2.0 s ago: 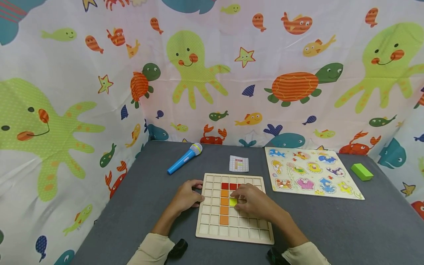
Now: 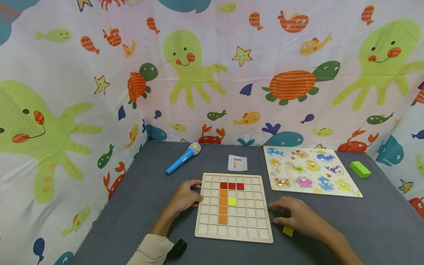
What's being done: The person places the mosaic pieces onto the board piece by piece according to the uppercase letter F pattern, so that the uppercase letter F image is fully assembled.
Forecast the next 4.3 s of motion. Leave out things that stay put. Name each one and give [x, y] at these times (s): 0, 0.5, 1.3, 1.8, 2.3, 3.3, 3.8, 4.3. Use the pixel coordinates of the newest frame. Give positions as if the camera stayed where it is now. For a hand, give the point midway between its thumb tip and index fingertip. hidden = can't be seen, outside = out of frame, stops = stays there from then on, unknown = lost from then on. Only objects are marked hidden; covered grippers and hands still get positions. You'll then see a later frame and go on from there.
yellow square mosaic tile: [288, 231] [288, 230] [289, 227] [285, 222] [274, 214] [249, 203] [243, 202] [241, 202]
right hand: [271, 214] [282, 219] [286, 225] [284, 223] [273, 213] [249, 203] [244, 201] [242, 201]

